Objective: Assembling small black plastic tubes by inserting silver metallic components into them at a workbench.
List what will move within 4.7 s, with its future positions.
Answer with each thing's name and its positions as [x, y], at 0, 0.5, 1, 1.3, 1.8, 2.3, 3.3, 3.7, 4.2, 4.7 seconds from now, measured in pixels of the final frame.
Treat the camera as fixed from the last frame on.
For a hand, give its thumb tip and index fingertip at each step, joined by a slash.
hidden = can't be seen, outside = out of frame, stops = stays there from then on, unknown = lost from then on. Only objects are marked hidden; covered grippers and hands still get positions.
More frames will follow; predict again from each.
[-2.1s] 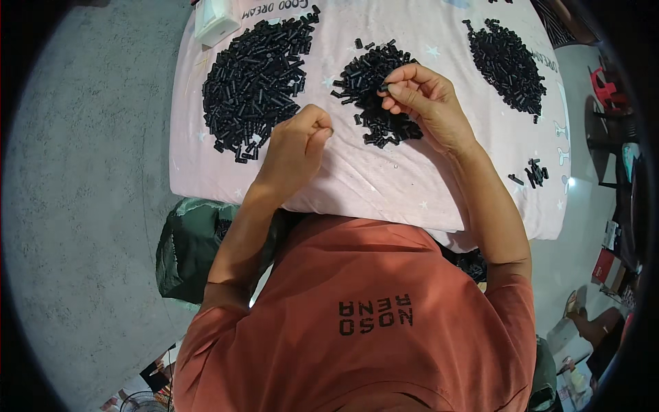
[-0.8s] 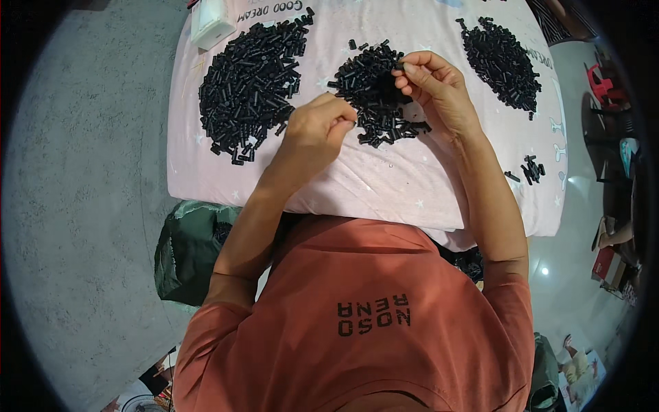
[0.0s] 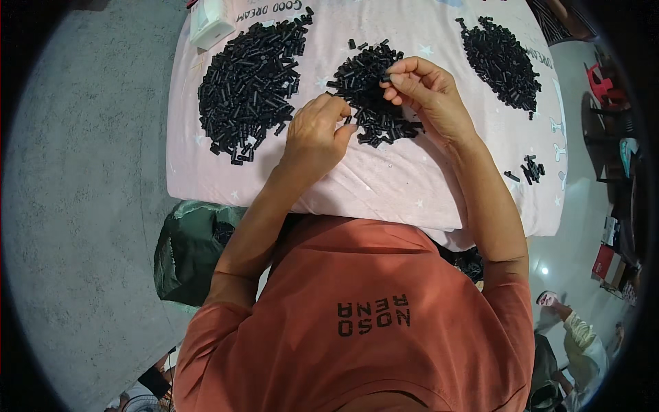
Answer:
small black plastic tube: [386, 77] [382, 83] [373, 97] [370, 103] [368, 110] [365, 111] [366, 122] [365, 123] [257, 99] hidden
thin black plastic insert: [348, 121] [349, 118] [362, 108] [362, 111] [364, 116] [362, 116] hidden hidden hidden hidden
left hand: [347, 124]/[345, 112] [343, 120]/[341, 115] [356, 116]/[351, 109] [358, 116]/[352, 112] [354, 119]/[355, 119] [357, 122]/[356, 122] [369, 135]/[374, 109] [371, 131]/[367, 115] [273, 99]/[265, 84] [360, 112]/[366, 105]
right hand: [394, 75]/[389, 71] [389, 80]/[383, 77] [381, 95]/[375, 90] [378, 99]/[372, 95] [375, 102]/[370, 101] [370, 107]/[367, 105] [370, 114]/[365, 96] [369, 120]/[364, 98] [419, 57]/[413, 55] [421, 57]/[416, 57]

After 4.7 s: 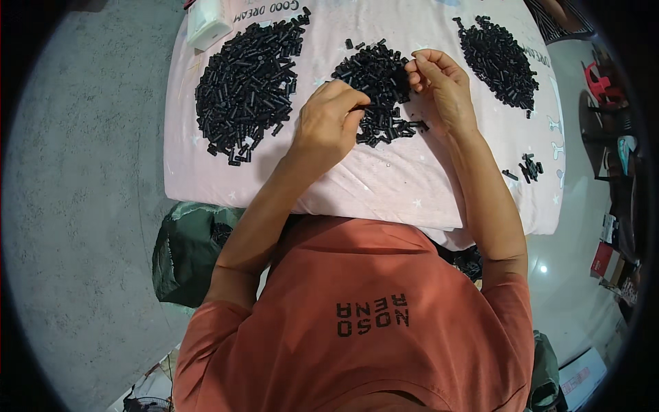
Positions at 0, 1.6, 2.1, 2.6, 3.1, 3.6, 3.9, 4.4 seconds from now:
small black plastic tube: [410, 60] [381, 87] [374, 83] [375, 87] [375, 87] [376, 85] [375, 85] [371, 90]
left hand: [358, 112]/[363, 105] [345, 99]/[345, 98] [310, 135]/[312, 133] [317, 136]/[316, 133] [309, 137]/[309, 133] [317, 140]/[318, 134] [326, 141]/[328, 139] [326, 142]/[324, 142]
right hand: [418, 57]/[414, 56] [381, 86]/[374, 84] [378, 88]/[369, 80] [381, 84]/[372, 82] [381, 84]/[372, 82] [383, 81]/[374, 80] [382, 82]/[373, 80] [378, 85]/[369, 85]

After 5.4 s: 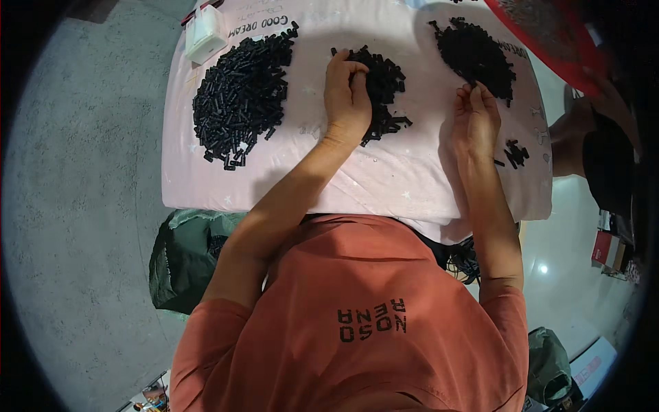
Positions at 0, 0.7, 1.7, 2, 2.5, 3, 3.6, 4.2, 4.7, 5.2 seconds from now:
small black plastic tube: [473, 84] [481, 92] hidden hidden hidden [477, 91] [423, 94] [421, 84] [377, 98] [379, 105]
pile of black plastic parts: [375, 90] [365, 79] [363, 73] stops
left hand: [355, 74]/[360, 69] [387, 118]/[395, 121] [340, 160]/[351, 159] [351, 192]/[360, 190] [385, 200]/[406, 195] [388, 197]/[411, 188] [392, 194]/[403, 189] [364, 157]/[377, 152] [359, 110]/[361, 103] [367, 115]/[368, 110]
right hand: [476, 88]/[473, 82] [485, 95]/[483, 90] [486, 93]/[483, 89] [487, 94]/[483, 87] [484, 95]/[480, 89] [480, 96]/[477, 90] [430, 96]/[425, 91] [429, 85]/[423, 80] [384, 94]/[375, 92] [387, 99]/[377, 99]

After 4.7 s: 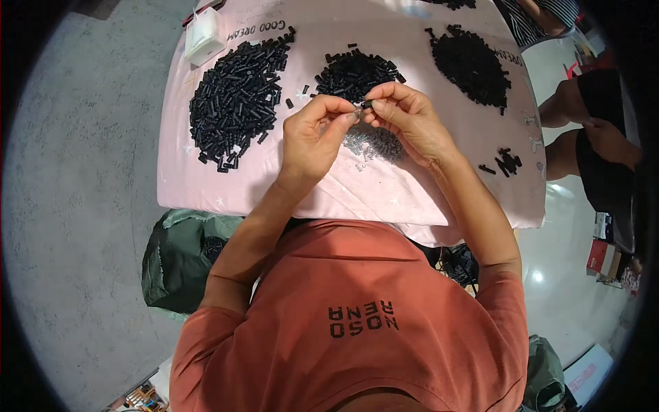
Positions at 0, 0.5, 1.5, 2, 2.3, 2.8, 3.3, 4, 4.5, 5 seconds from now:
small black plastic tube: [368, 104] [369, 112] [391, 95] [400, 84] [391, 89] [386, 93] [386, 96] [379, 100] [374, 109] [373, 110]
thin black plastic insert: hidden hidden hidden [316, 110] [320, 111] [322, 114] [323, 114] [361, 109] [366, 112] [367, 114]
left hand: [349, 117]/[351, 109] [356, 121]/[358, 117] [321, 104]/[323, 102] [311, 114]/[315, 106] [315, 115]/[318, 108] [319, 116]/[318, 108] [321, 118]/[320, 110] [355, 118]/[356, 110] [363, 120]/[361, 112] [364, 119]/[364, 113]
right hand: [375, 101]/[366, 98] [377, 106]/[368, 106] [397, 93]/[387, 91] [406, 84]/[398, 79] [397, 90]/[389, 84] [392, 95]/[385, 88] [391, 96]/[384, 92] [386, 102]/[378, 98] [382, 106]/[373, 105] [380, 107]/[372, 106]

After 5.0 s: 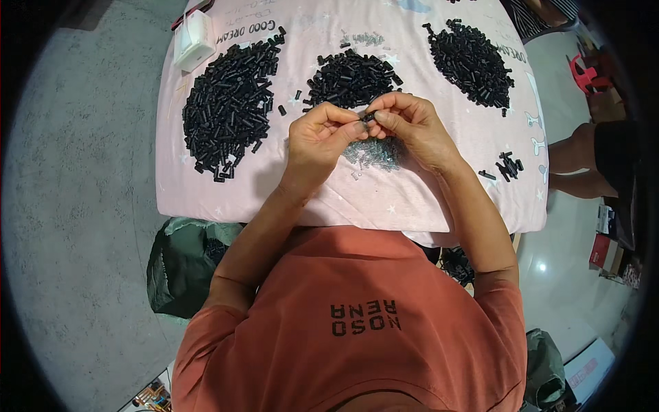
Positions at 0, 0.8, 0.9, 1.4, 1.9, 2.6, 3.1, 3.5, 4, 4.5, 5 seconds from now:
small black plastic tube: [369, 116] [368, 121] [367, 123] [366, 131] [367, 135] [284, 98] hidden hidden hidden hidden hidden
small black plastic tube: hidden hidden hidden hidden hidden hidden [400, 86] [384, 97] [382, 100] [372, 105] [365, 119]
thin black plastic insert: hidden hidden hidden hidden hidden hidden hidden [316, 114] [320, 114] [338, 111] [357, 113]
left hand: [358, 127]/[358, 120] [362, 131]/[358, 125] [363, 135]/[355, 126] [370, 146]/[370, 123] [372, 145]/[369, 127] [293, 108]/[286, 93] [279, 107]/[280, 98] [316, 118]/[317, 110] [313, 116]/[315, 111] [334, 121]/[336, 108] [361, 120]/[360, 110]
right hand: [376, 113]/[367, 112] [375, 114]/[365, 117] [375, 115]/[365, 117] [372, 122]/[363, 109] [373, 126]/[365, 116] [397, 92]/[391, 87] [408, 82]/[402, 79] [391, 96]/[385, 93] [387, 97]/[381, 96] [379, 110]/[374, 104] [367, 128]/[366, 117]

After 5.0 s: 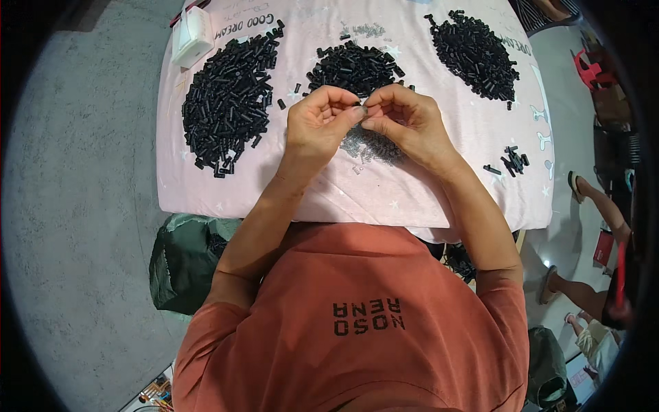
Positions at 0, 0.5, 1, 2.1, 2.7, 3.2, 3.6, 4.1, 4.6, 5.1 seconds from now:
small black plastic tube: [366, 111] [370, 101] [373, 100] [367, 120] [377, 104] [374, 103] [371, 109] stops
thin black plastic insert: hidden hidden hidden hidden [317, 111] [321, 112] [361, 115] [363, 120] stops
left hand: [362, 113]/[361, 102] [317, 104]/[320, 102] [313, 126]/[315, 122] [360, 125]/[357, 122] [305, 116]/[307, 109] [314, 117]/[314, 108] [356, 123]/[356, 114] [359, 127]/[358, 120] stops
right hand: [368, 120]/[367, 109] [377, 104]/[370, 98] [380, 99]/[371, 95] [372, 116]/[363, 119] [383, 100]/[375, 101] [380, 102]/[371, 100] [378, 105]/[369, 104] [375, 112]/[365, 111] [378, 109]/[368, 110] [378, 108]/[367, 105]

